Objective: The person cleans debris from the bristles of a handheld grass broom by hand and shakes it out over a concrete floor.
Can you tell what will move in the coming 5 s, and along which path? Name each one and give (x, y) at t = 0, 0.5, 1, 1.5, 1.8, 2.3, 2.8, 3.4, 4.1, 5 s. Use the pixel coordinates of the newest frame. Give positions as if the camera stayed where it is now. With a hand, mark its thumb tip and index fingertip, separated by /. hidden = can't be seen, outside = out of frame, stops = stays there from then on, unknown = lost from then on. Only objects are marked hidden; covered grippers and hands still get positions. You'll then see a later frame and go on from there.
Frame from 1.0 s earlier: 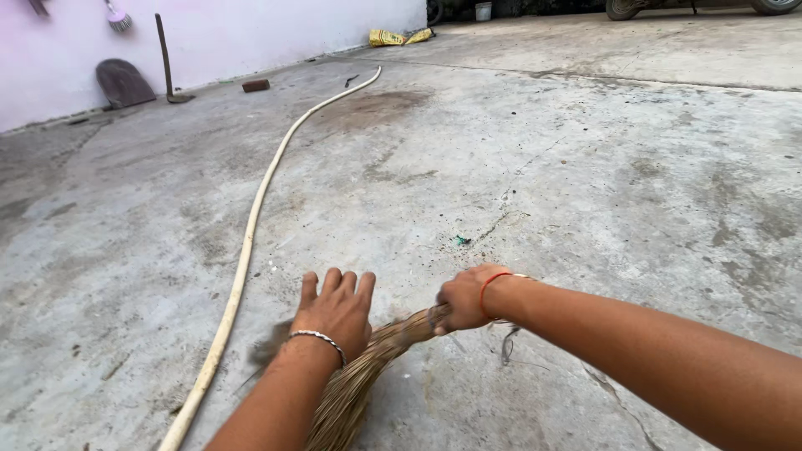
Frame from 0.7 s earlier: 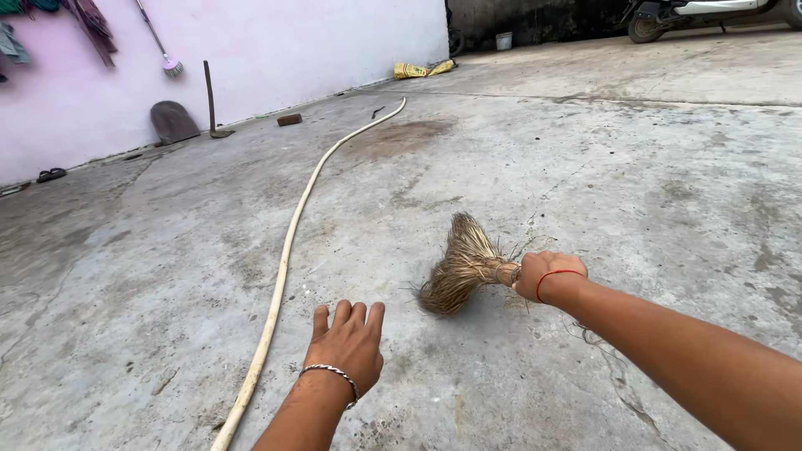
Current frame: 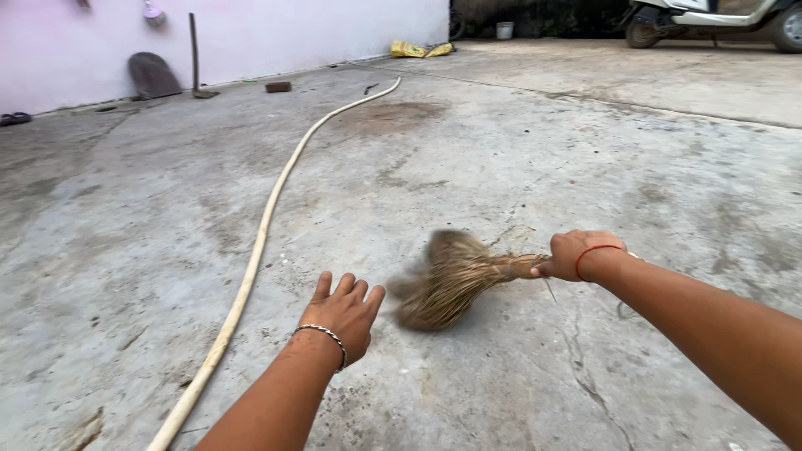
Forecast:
handheld grass broom: (476, 273) (327, 368) (398, 271) (355, 321) (356, 323) (364, 299) (394, 263) (274, 397) (266, 301) (258, 279)
long cream hose: (262, 236) (262, 236) (262, 236) (193, 347) (199, 348) (274, 336) (376, 317) (381, 301) stops
left hand: (354, 328)/(369, 297) (305, 334)/(320, 302) (250, 407)/(252, 372) outside/(172, 442) outside/(149, 450) (269, 446)/(250, 424) (370, 438)/(360, 415) (337, 299)/(336, 285) (367, 266)/(367, 256) (319, 261)/(321, 256)
right hand: (534, 274)/(568, 271) (403, 342)/(422, 318) (444, 303)/(481, 314) (380, 387)/(398, 382) (381, 401)/(397, 383) (382, 356)/(395, 350) (415, 319)/(428, 315) (316, 415)/(342, 382) (315, 369)/(326, 351) (261, 340)/(285, 323)

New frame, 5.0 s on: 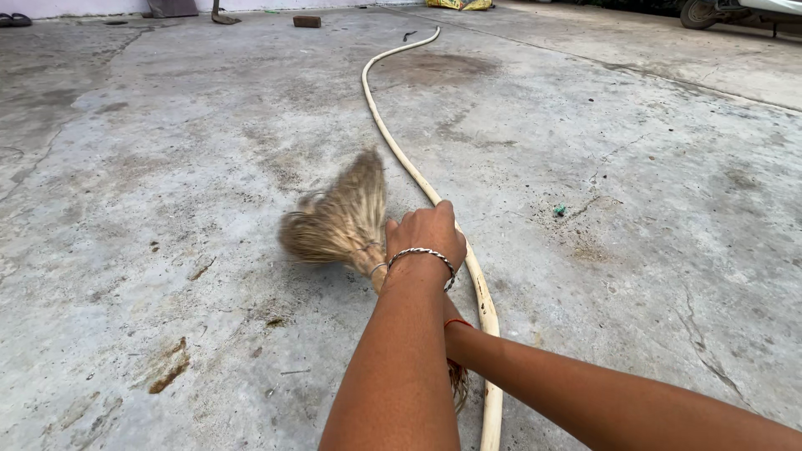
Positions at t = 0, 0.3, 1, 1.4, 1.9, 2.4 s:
handheld grass broom: (358, 246) (182, 402) (165, 361) (281, 277) (86, 380) (76, 398)
left hand: (449, 233)/(445, 227) (438, 221)/(435, 215) (375, 238)/(370, 226) (394, 262)/(390, 242) (376, 249)/(375, 233) (329, 285)/(326, 265)
right hand: (369, 320)/(384, 298) (278, 421)/(282, 382) (325, 339)/(343, 325) (328, 325)/(346, 318) (216, 435)/(238, 424) (199, 441)/(220, 425)

